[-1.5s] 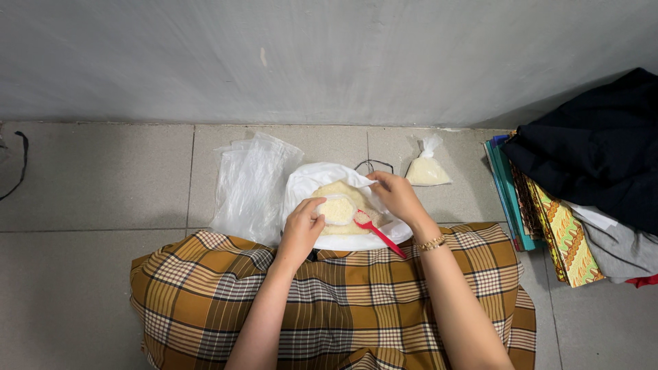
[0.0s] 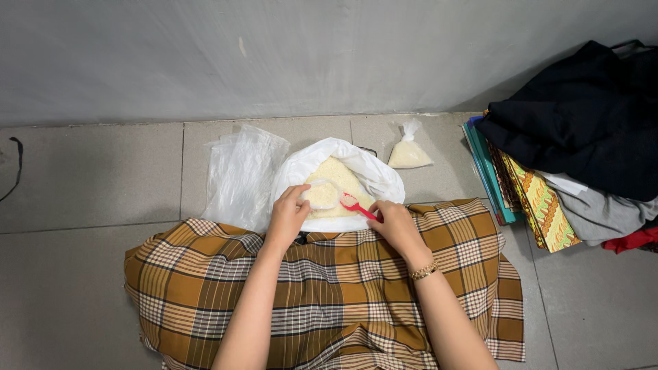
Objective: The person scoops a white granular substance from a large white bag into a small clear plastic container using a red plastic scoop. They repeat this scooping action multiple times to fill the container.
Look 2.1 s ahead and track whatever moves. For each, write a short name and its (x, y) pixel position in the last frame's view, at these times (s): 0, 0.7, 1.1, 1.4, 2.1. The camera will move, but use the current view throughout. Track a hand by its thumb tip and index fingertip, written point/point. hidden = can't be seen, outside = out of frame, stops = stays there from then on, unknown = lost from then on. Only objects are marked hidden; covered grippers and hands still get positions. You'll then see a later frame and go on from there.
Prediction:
red plastic scoop: (358, 208) (364, 194) (368, 193) (382, 190) (373, 193)
right hand: (368, 222)/(371, 212) (380, 187)/(376, 184) (382, 191)/(378, 187) (402, 183)/(396, 183) (404, 182)/(392, 187)

